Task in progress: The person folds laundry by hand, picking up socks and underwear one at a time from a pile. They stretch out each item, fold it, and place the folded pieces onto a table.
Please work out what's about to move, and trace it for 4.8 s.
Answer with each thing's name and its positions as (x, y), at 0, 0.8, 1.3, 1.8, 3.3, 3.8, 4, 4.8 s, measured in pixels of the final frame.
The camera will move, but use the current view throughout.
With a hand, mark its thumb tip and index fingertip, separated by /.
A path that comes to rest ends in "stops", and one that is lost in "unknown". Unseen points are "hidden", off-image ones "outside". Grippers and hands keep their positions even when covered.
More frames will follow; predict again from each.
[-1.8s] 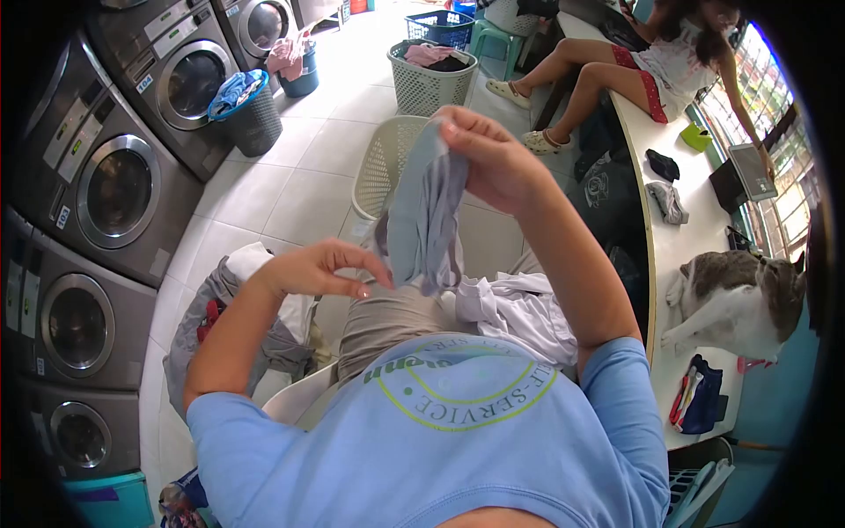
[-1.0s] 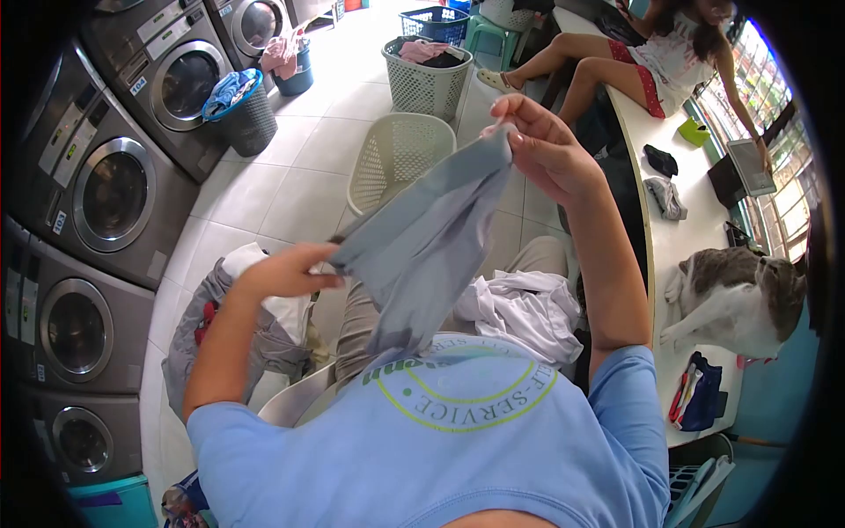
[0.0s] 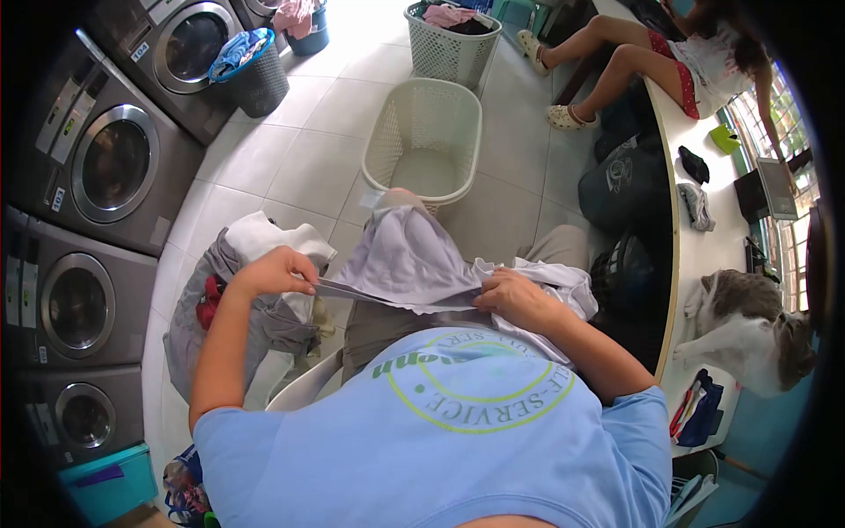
light gray underwear: (403, 264) (406, 221) (505, 193) (543, 212) (706, 203) stops
left hand: (310, 293)/(315, 286) (394, 215)/(388, 222) (480, 182)/(487, 178) (508, 186)/(503, 200) (433, 216)/(428, 197) (436, 216)/(433, 197) (436, 215)/(434, 196) (437, 218)/(433, 205)
right hand: (489, 308)/(480, 306) (403, 240)/(416, 225) (506, 195)/(493, 188) (518, 213)/(521, 197) (769, 169)/(775, 162) unknown

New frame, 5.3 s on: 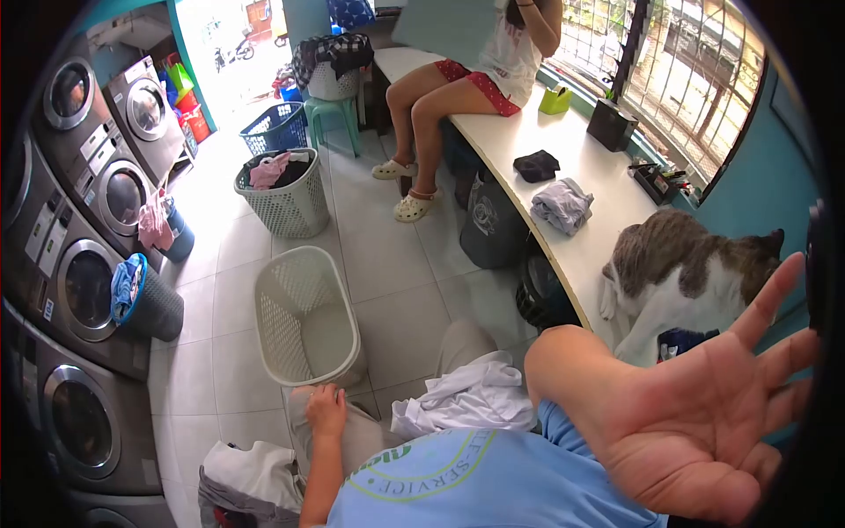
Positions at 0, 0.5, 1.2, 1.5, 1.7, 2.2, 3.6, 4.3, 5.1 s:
left hand: (342, 393)/(335, 390) (341, 392)/(335, 390) (335, 387)/(334, 389) (341, 392)/(337, 394) (343, 392)/(338, 394) (343, 394)/(336, 394) (360, 374)/(346, 358) (366, 375)/(355, 353) (362, 373)/(353, 355)

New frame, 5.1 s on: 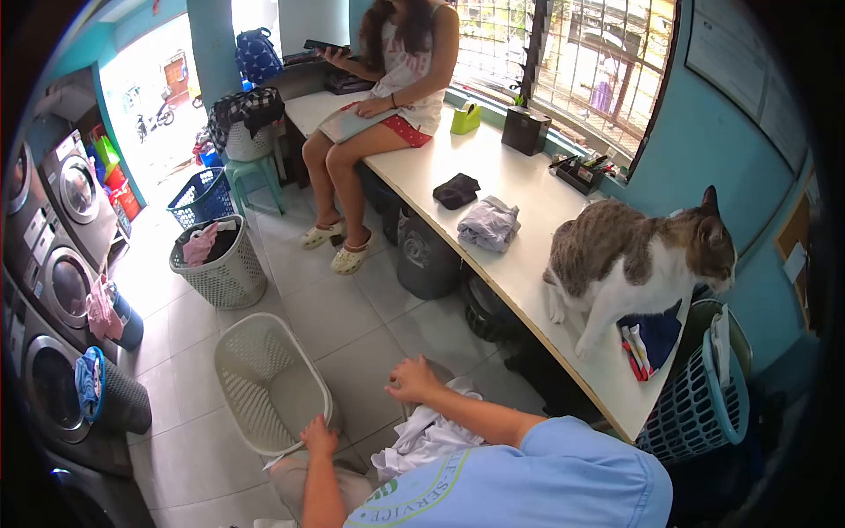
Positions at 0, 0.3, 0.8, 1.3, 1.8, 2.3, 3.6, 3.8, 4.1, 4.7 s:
red underwear: hidden hidden outside outside outside hidden (271, 522) (280, 527) (276, 526) (292, 469)
left hand: (335, 432)/(321, 416) (334, 433)/(321, 419) (299, 465)/(281, 461) (284, 506)/(279, 513) outside unknown
right hand: (388, 391)/(395, 381) (389, 394)/(395, 382) (398, 395)/(404, 375) (359, 413)/(368, 396) (381, 398)/(386, 388) (387, 406)/(383, 398) (306, 411)/(293, 401) (306, 418)/(302, 412) (304, 427)/(304, 428) (332, 405)/(322, 407)

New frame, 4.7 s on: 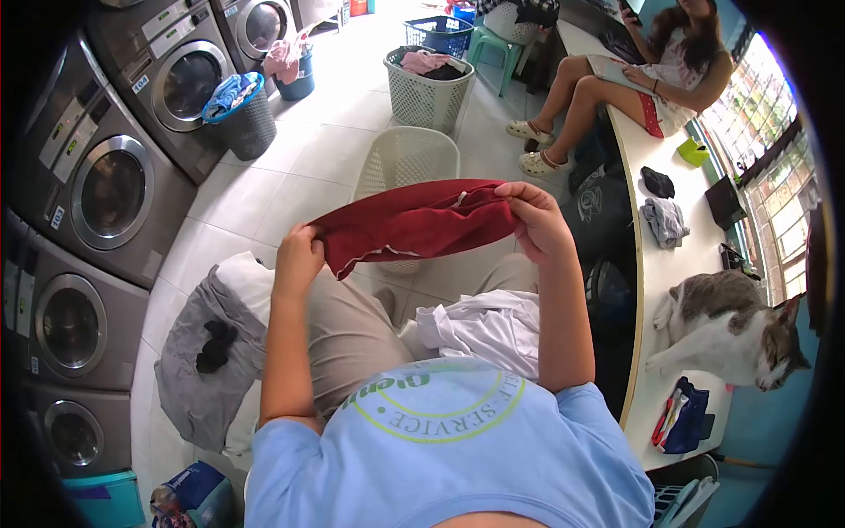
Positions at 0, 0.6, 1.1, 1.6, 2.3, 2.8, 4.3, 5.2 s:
red underwear: (412, 222) (431, 253) (416, 306) (417, 310) (403, 297) (310, 297) (323, 206) (323, 253)
left hand: (319, 241)/(321, 233) (372, 259)/(379, 264) (427, 269)/(421, 277) (214, 228)/(210, 222) (132, 452)/(137, 451) (295, 288)/(303, 225) (215, 257)/(211, 246) (236, 299)/(225, 261)
right hand: (507, 196)/(501, 189) (508, 225)/(495, 206) (423, 281)/(431, 277) (441, 268)/(440, 276) (417, 240)/(410, 245) (302, 253)/(308, 241) (463, 164)/(460, 161) (434, 254)/(424, 255)

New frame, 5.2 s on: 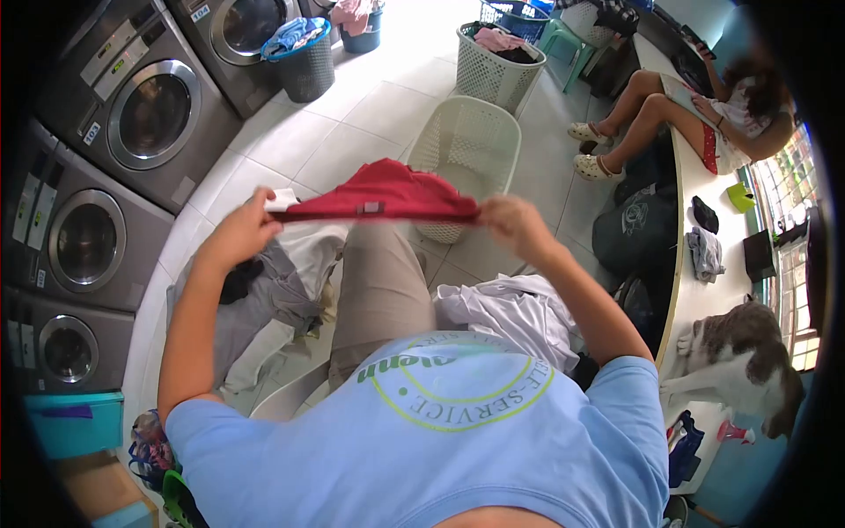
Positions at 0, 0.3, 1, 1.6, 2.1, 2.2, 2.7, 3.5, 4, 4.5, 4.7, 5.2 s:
red underwear: (383, 198) (375, 266) (383, 229) (459, 203) (479, 231) (482, 227) (727, 212) (712, 249) (724, 261) (720, 252) stops
black sock: (247, 273) (247, 273) (247, 273) (247, 273) (247, 273) (247, 273) (247, 273) (247, 273) (247, 273) (211, 258) (232, 188) (452, 163)
left hand: (275, 230)/(272, 189) (288, 289)/(292, 280) (370, 222)/(348, 228) (442, 191)/(449, 189) (457, 196)/(463, 209) (461, 199)/(461, 212) (435, 242)/(426, 214) (380, 222)/(380, 220) (294, 201)/(292, 201) (211, 254)/(206, 258) (236, 189)/(240, 182) (405, 182)/(413, 176)
right hand: (494, 224)/(484, 223) (475, 304)/(468, 302) (379, 270)/(393, 234) (472, 204)/(452, 201) (476, 233)/(455, 236) (481, 230)/(465, 224) (726, 227)/(745, 223) (693, 236)/(702, 225) (701, 224)/(720, 220) (671, 211)/(693, 207) (555, 193)/(557, 168) (490, 148)/(480, 147)

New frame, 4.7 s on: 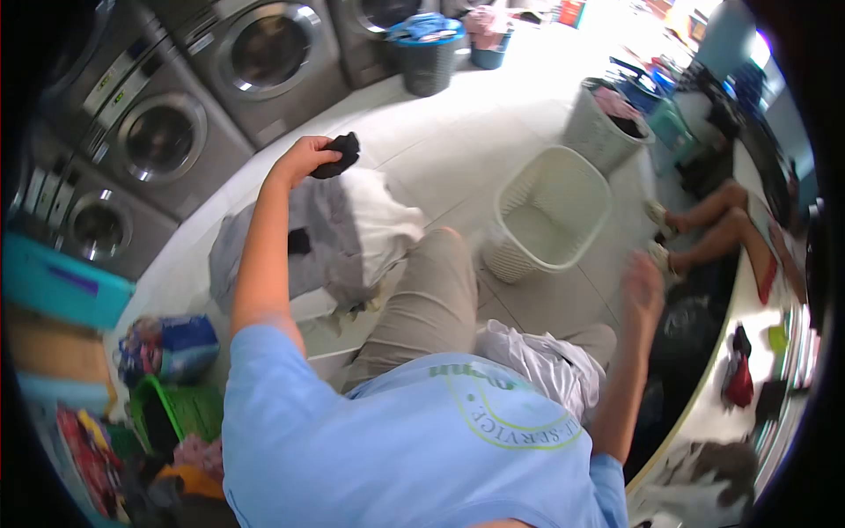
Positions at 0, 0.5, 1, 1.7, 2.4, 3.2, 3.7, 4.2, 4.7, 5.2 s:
black sock: (337, 154) (557, 223) (573, 227) (577, 237) (558, 255) (570, 252) (600, 270) (600, 256) (594, 259) (544, 235)
left hand: (340, 157)/(345, 151) (511, 221)/(519, 219) (550, 237)/(550, 221) (553, 224)/(552, 224) (559, 235)/(557, 234) (550, 205)/(558, 204) (552, 253)/(562, 249) (550, 232)/(559, 238) (562, 270)/(569, 267) (501, 198)/(506, 197)
right hand: (628, 279)/(638, 258) (598, 224)/(589, 219) (600, 231)/(592, 233) (616, 242)/(613, 246) (530, 290)/(553, 260) (600, 289)/(585, 253) (655, 278)/(641, 261) (648, 283)/(637, 247) (626, 269)/(627, 251) (583, 257)/(585, 268)

